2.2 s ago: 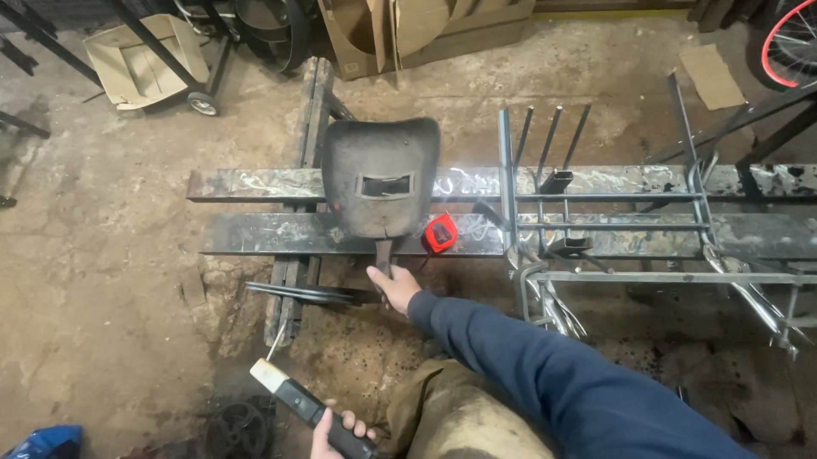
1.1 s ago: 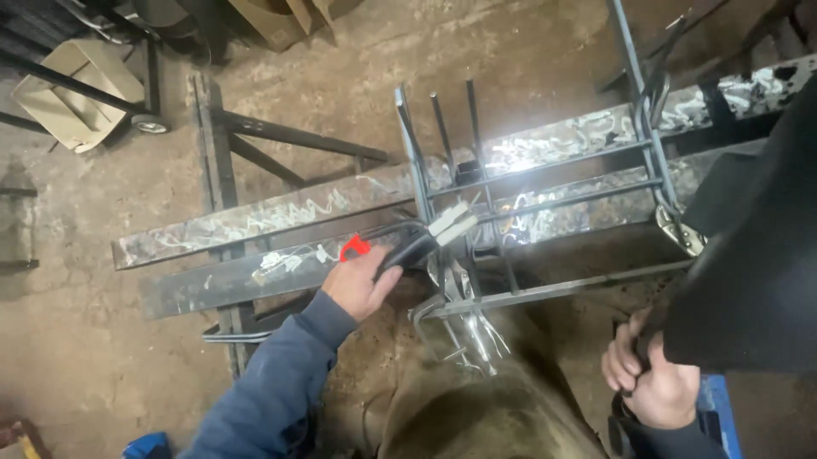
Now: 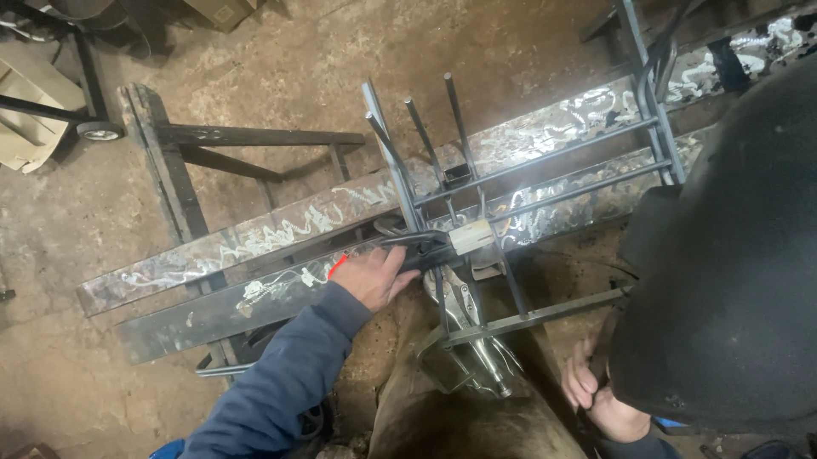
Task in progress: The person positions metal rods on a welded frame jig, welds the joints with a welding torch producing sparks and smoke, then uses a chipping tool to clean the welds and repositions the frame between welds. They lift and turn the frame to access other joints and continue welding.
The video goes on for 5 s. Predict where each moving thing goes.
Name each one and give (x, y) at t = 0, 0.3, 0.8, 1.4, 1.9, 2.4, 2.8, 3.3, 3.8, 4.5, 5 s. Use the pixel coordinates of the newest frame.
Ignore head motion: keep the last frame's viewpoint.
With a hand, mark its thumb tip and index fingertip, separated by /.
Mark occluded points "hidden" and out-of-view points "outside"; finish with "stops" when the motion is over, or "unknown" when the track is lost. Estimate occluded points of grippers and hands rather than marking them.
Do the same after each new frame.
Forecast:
handheld welding shield: (728, 255) (723, 253) (575, 258) (632, 233) (687, 215) (559, 260) (560, 257) (562, 261) (573, 268) (583, 263) (580, 262)
left hand: (414, 277)/(399, 250) (414, 272)/(397, 251) (376, 258)/(377, 250) (403, 266)/(399, 233) (413, 266)/(398, 242) (388, 261)/(387, 238) (389, 270)/(386, 247) (380, 299)/(376, 275) (383, 306)/(379, 281) (390, 307)/(384, 280) (425, 258)/(417, 228)
right hand: (622, 350)/(592, 353) (611, 345)/(582, 354) (545, 378)/(532, 361) (552, 368)/(547, 342) (584, 355)/(574, 363) (546, 374)/(540, 339) (548, 373)/(543, 336) (545, 371)/(542, 337) (553, 381)/(548, 346) stops

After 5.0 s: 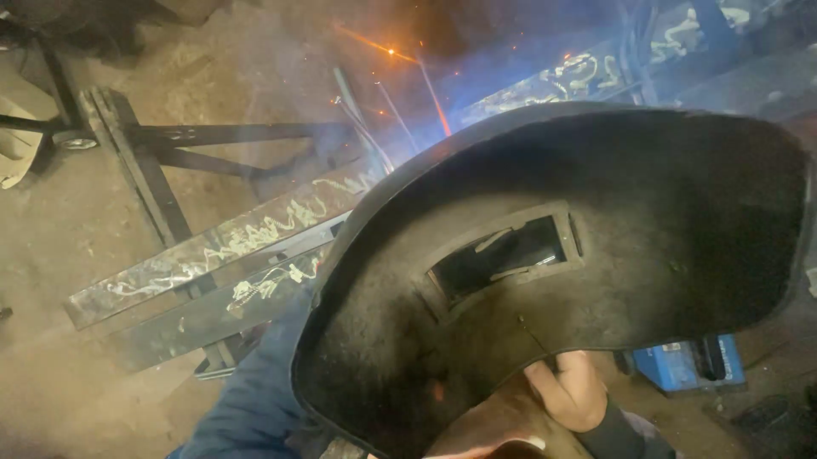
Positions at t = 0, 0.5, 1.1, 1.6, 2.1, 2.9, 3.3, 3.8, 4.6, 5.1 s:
handheld welding shield: (536, 252) (542, 209) (214, 359) (207, 286) (203, 263) (194, 256) stops
welding electrode holder: hidden (335, 282) (165, 331) (170, 294) (138, 319) (138, 319) (138, 319) hidden hidden hidden
bent steel rod: (216, 374) (216, 374) (216, 374) (216, 374) (226, 365) (242, 352) (226, 426) outside (541, 458) (558, 353)
left hand: (399, 255)/(389, 226) (354, 307)/(325, 283) (205, 335)/(187, 339) (206, 306)/(189, 306) (210, 394)/(211, 390) (240, 358)/(251, 355) (241, 420)/(253, 415) outside outside/(449, 455) (470, 378)/(471, 366)
right hand: (534, 363)/(529, 329) (541, 335)/(547, 316) (348, 451)/(353, 434) (273, 353)/(280, 345) (297, 360)/(306, 334) (374, 370)/(376, 359) (368, 437)/(378, 418) outside (567, 381)/(556, 371) (586, 291)/(571, 272)

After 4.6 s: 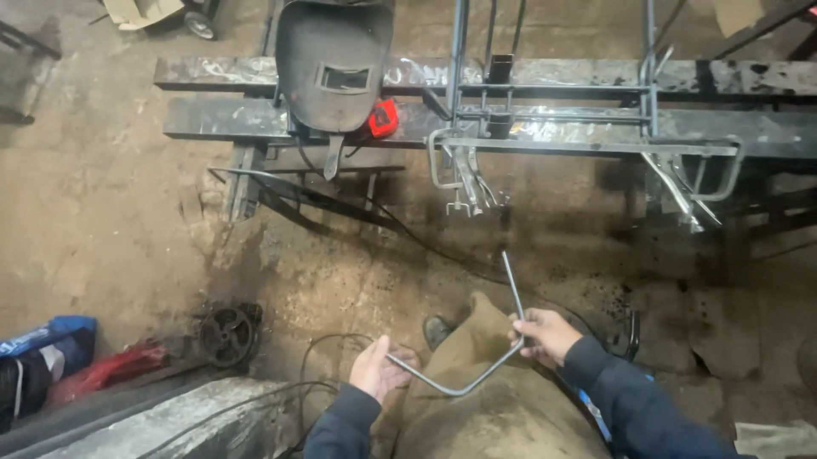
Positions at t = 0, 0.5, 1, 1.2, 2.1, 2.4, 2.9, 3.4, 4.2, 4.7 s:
bent steel rod: (467, 389) (525, 304) (551, 203) (560, 191) (570, 98) (560, 86) (551, 53) (536, 26) (543, 14) (521, 21)
left hand: (380, 337)/(394, 345) (444, 288)/(448, 284) (441, 239)/(445, 233) (438, 236)/(450, 229) (501, 209)/(503, 209) (504, 207)/(504, 206) (511, 189)/(514, 186) (578, 140)/(570, 125) (547, 145)/(549, 139) (557, 146)/(550, 130)
right hand: (519, 324)/(512, 321) (562, 249)/(556, 239) (560, 210)/(553, 208) (560, 206)/(549, 208) (559, 67)/(564, 59) (514, 72)/(516, 66) (501, 56)/(509, 63) outside/(548, 13) (525, 16)/(533, 38) (530, 6)/(536, 29)

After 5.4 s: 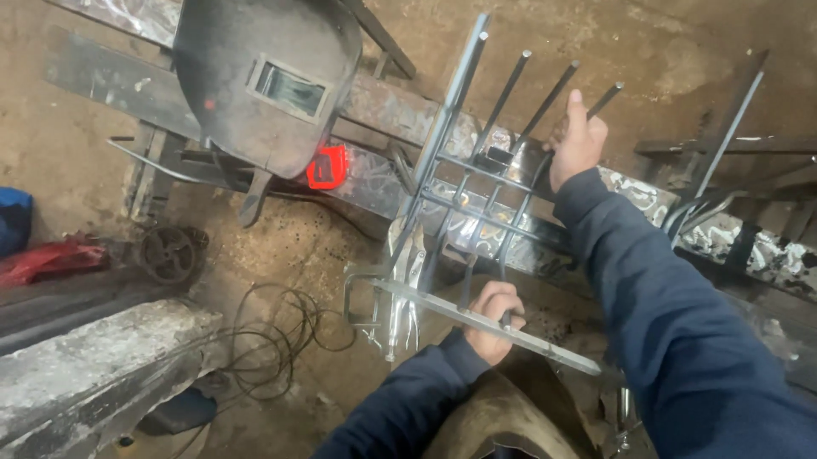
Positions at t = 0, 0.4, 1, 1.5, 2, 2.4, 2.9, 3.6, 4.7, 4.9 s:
small square tube spacer: (457, 254) (457, 254) (457, 254) (457, 254) (457, 254) (457, 254) (457, 254) (493, 258) hidden hidden
left hand: (520, 317)/(517, 305) (516, 315)/(514, 303) (514, 316)/(514, 306) (514, 313)/(514, 303) (512, 313)/(512, 303) (516, 315)/(517, 305) (479, 350)/(462, 338) (486, 260)/(482, 258) (485, 277)/(482, 276) (490, 278)/(485, 276)
right hand: (578, 94)/(572, 127) (581, 95)/(576, 133) (560, 103)/(551, 125) (529, 174)/(551, 154) (535, 171)/(549, 153) (538, 171)/(550, 153) (539, 174)/(551, 155) (542, 177)/(555, 164) stops

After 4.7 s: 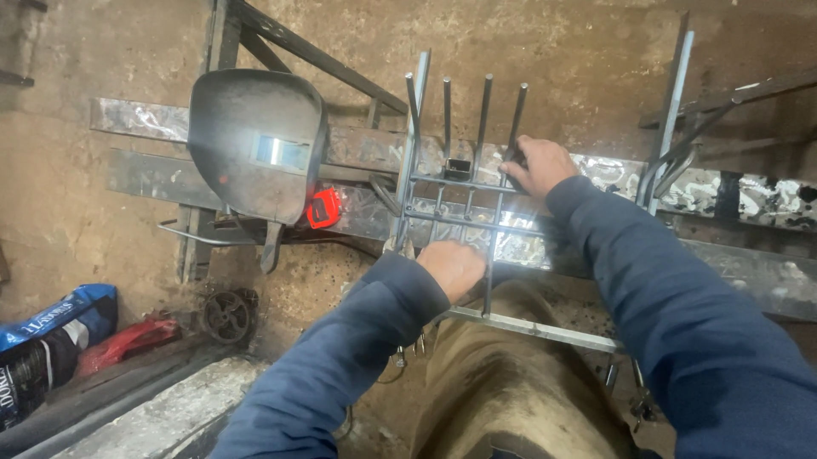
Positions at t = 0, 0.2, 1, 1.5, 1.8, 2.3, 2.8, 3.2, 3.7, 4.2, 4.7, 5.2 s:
small square tube spacer: (457, 170) (457, 170) (464, 164) (496, 177) (500, 173) (498, 171) (491, 172) stops
left hand: (469, 273)/(467, 272) (473, 272)/(471, 272) (453, 170)/(463, 149) (482, 180)/(483, 177) (488, 182)/(488, 178) (487, 180)/(489, 170) (390, 395)/(386, 388) (493, 347)/(490, 326) (484, 336)/(492, 307) (486, 335)/(493, 313) stops
right hand: (502, 166)/(520, 152) (502, 166)/(521, 154) (504, 166)/(524, 154) (505, 166)/(523, 153) (506, 165)/(523, 153) (506, 164)/(523, 154) (507, 163)/(527, 150) (507, 162)/(525, 145) (507, 162)/(524, 145) (510, 162)/(523, 137) (511, 162)/(525, 135) (482, 280)/(476, 250)

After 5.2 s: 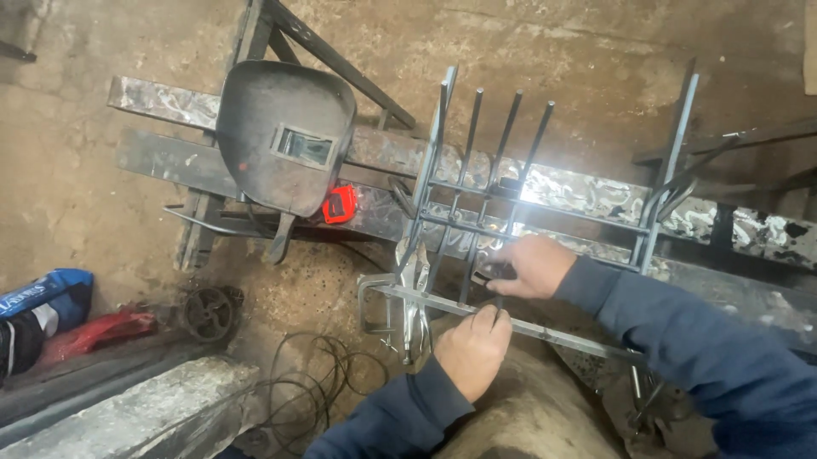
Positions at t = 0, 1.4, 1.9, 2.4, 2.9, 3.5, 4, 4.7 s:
right hand: (494, 287)/(488, 259) (529, 287)/(531, 277) (510, 287)/(513, 282) (512, 297)/(524, 290) (512, 300)/(516, 299) (525, 251)/(535, 185) (522, 258)/(530, 191) (513, 249)/(536, 188)

